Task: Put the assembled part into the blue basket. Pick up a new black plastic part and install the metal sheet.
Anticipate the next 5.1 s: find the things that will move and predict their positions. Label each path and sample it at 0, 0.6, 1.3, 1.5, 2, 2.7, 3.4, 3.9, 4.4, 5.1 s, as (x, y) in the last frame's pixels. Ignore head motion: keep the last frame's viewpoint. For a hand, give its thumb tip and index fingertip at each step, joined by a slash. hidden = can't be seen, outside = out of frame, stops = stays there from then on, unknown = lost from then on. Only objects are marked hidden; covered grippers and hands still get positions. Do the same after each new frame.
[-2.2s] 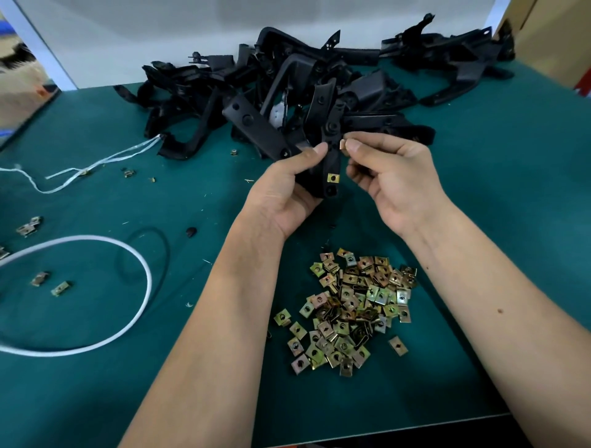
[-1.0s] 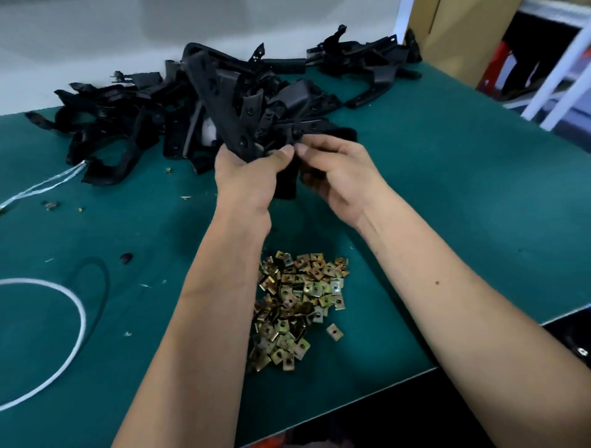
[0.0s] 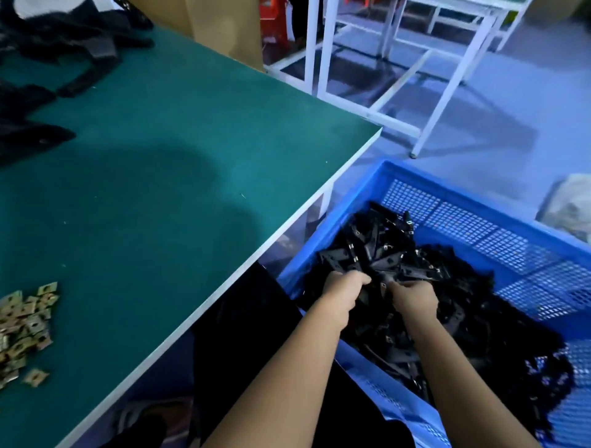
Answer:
left hand: (370, 280)/(360, 283) (124, 120)/(109, 105) outside outside outside outside outside outside outside outside
right hand: (386, 278)/(387, 292) (141, 157)/(140, 167) outside outside outside outside outside outside outside outside

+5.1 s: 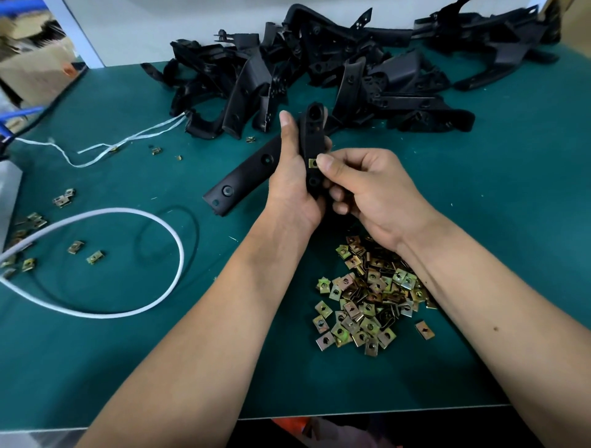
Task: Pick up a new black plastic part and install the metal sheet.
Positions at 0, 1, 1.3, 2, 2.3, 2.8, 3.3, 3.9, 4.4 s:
black plastic bracket: (274, 155) (258, 152) (260, 152) (268, 150) (272, 151) (284, 152) (284, 154) (287, 157) (289, 157)
brass metal clip: (314, 163) (300, 161) (304, 162) (312, 166) (316, 167) (326, 171) stops
brass metal clip: hidden (345, 185) (346, 173) (357, 156) (362, 149) (349, 141) stops
left hand: (288, 109)/(336, 136) (272, 109)/(308, 119) (276, 107)/(312, 121) (290, 110)/(325, 125) (294, 112)/(327, 130) (313, 112)/(339, 138) (308, 113)/(352, 145) (310, 114)/(354, 149) (312, 116)/(355, 146)
right hand: (320, 164)/(316, 172) (340, 175)/(338, 179) (346, 164)/(342, 164) (349, 172)/(351, 179) (367, 156)/(355, 141) (357, 142)/(351, 151) stops

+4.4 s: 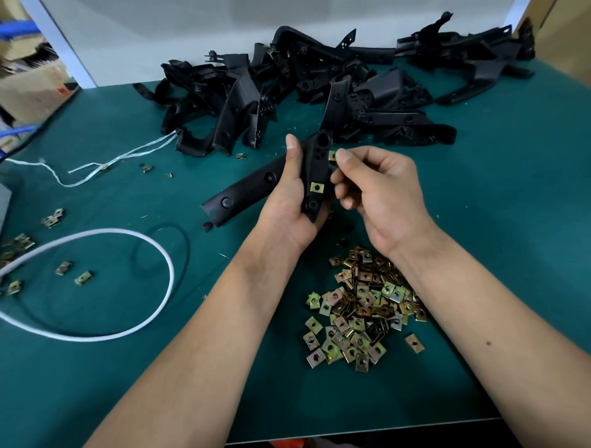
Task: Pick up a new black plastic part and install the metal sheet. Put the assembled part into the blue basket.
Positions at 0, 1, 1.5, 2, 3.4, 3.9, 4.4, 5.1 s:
black plastic bracket: (277, 174) (293, 152) (548, 167) outside hidden hidden hidden hidden
black plastic bracket: (336, 107) (336, 107) (336, 107) (336, 107) (336, 107) (328, 110) (267, 126) (280, 185)
brass metal clip: (317, 188) (338, 181) hidden hidden hidden hidden hidden hidden
brass metal clip: (332, 156) (349, 147) hidden hidden hidden hidden hidden hidden
left hand: (298, 135)/(341, 162) (320, 121)/(321, 143) outside outside (403, 141)/(410, 134) (264, 154)/(266, 148) (282, 143)/(276, 141) (294, 166)/(301, 140)
right hand: (339, 157)/(336, 167) (353, 147)/(351, 166) outside outside (416, 172)/(410, 167) (283, 152)/(310, 140) (296, 204)/(294, 195) (329, 222)/(334, 215)

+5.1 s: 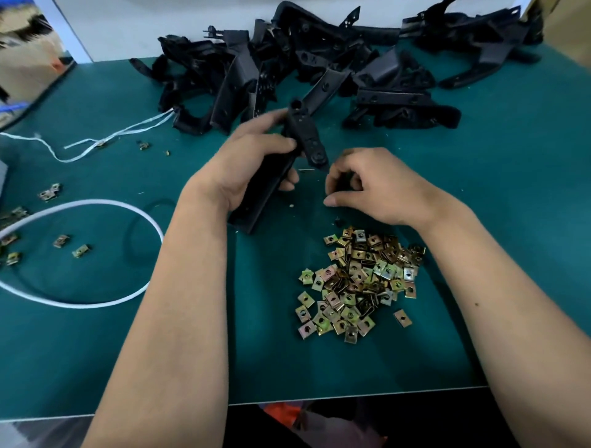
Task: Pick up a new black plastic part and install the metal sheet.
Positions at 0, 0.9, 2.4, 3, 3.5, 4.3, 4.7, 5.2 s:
black plastic bracket: (277, 164) (297, 178) (306, 181) (282, 169) (276, 164) (293, 165) (307, 147) (301, 143)
brass metal clip: hidden (343, 148) (347, 156) (313, 136) (296, 124) (320, 125) (327, 111) (318, 112)
left hand: (291, 144)/(300, 119) (330, 162)/(332, 138) (339, 170)/(347, 146) (315, 147)/(315, 129) (305, 144)/(301, 127) (327, 158)/(317, 126) (344, 147)/(318, 111) (337, 145)/(313, 114)
right hand: (325, 202)/(330, 195) (349, 144)/(348, 144) (346, 154)/(382, 145) (335, 161)/(350, 167) (325, 223)/(327, 217) (342, 147)/(344, 144) (347, 142)/(349, 140) (358, 124)/(340, 136)

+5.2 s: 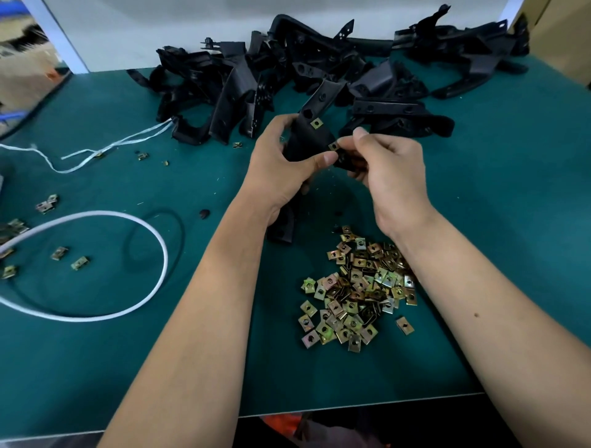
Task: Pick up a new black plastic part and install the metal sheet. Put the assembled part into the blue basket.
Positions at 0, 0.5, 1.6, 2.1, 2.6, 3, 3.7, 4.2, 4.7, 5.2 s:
black plastic bracket: (300, 152) (374, 119) outside hidden hidden hidden hidden hidden hidden hidden
black plastic bracket: (397, 115) (397, 115) (397, 115) (397, 115) (397, 115) (406, 106) (296, 120) (270, 153) (281, 183) (287, 188)
brass metal clip: (317, 123) (393, 113) hidden hidden hidden hidden hidden hidden hidden hidden
brass metal clip: hidden hidden hidden hidden (345, 229) (345, 229) (345, 229) (345, 230) (342, 204) (351, 151)
left hand: (336, 154)/(312, 125) (392, 149)/(375, 87) outside outside (305, 138)/(308, 136) (296, 135)/(296, 142) (290, 112)/(288, 107) (250, 111)/(266, 118) (301, 131)/(300, 140) (315, 149)/(318, 157)
right hand: (356, 134)/(338, 146) (385, 135)/(393, 152) outside outside (377, 155)/(366, 95) (358, 120)/(345, 101) (343, 109)/(327, 128) (337, 229)/(342, 222) (346, 201)/(349, 204) (355, 151)/(349, 147)

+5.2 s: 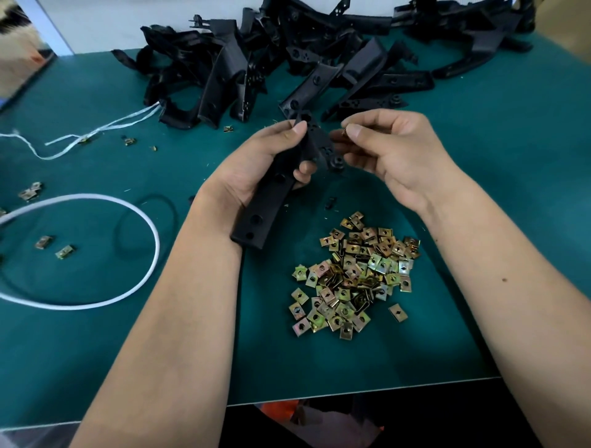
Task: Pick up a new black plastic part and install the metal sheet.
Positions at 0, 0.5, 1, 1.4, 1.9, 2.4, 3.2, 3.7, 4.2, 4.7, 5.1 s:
black plastic bracket: (280, 174) (285, 177) (292, 183) (293, 181) (299, 184) (270, 166) (278, 171) (282, 176) (289, 178) (336, 151) outside
brass metal clip: (345, 133) (343, 127) (340, 135) (339, 136) (336, 141) (290, 113) (304, 114) (312, 120) (322, 128) hidden hidden
brass metal clip: hidden hidden hidden hidden hidden (354, 220) (342, 129) (337, 142) (336, 155) hidden hidden
left hand: (307, 130)/(310, 139) (315, 140)/(323, 135) (323, 144)/(329, 141) (323, 145)/(330, 141) (330, 147)/(327, 149) (301, 132)/(286, 126) (313, 143)/(304, 133) (322, 151)/(317, 137) (330, 156)/(323, 145) (368, 97)/(367, 95) unknown
right hand: (349, 133)/(343, 129) (345, 114)/(346, 134) (339, 119)/(345, 143) (337, 120)/(345, 144) (337, 121)/(354, 149) (350, 229)/(347, 218) (345, 129)/(342, 132) (339, 136)/(345, 152) (334, 147)/(352, 159) (377, 132)/(389, 136) outside

